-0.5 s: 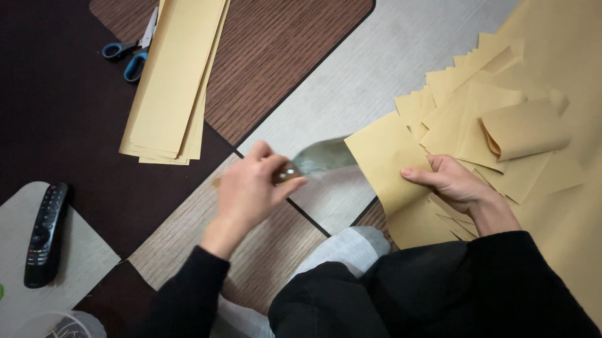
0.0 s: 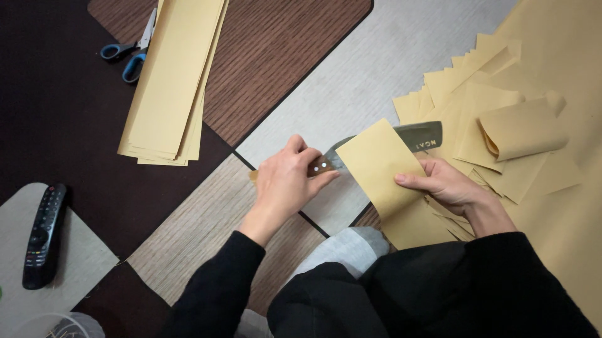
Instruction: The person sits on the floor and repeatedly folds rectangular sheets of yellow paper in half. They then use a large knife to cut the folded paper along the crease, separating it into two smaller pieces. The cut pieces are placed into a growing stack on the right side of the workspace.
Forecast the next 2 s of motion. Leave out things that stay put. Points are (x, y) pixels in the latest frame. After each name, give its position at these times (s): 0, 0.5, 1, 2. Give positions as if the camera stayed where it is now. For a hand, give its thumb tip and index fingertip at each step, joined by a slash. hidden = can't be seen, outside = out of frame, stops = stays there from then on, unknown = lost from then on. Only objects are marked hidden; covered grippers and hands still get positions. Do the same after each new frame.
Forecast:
large knife with wooden handle: (346, 155) (297, 157) (341, 157) (312, 157)
left hand: (335, 177)/(319, 162) (287, 182)/(269, 164) (330, 182)/(316, 166) (300, 183)/(287, 164)

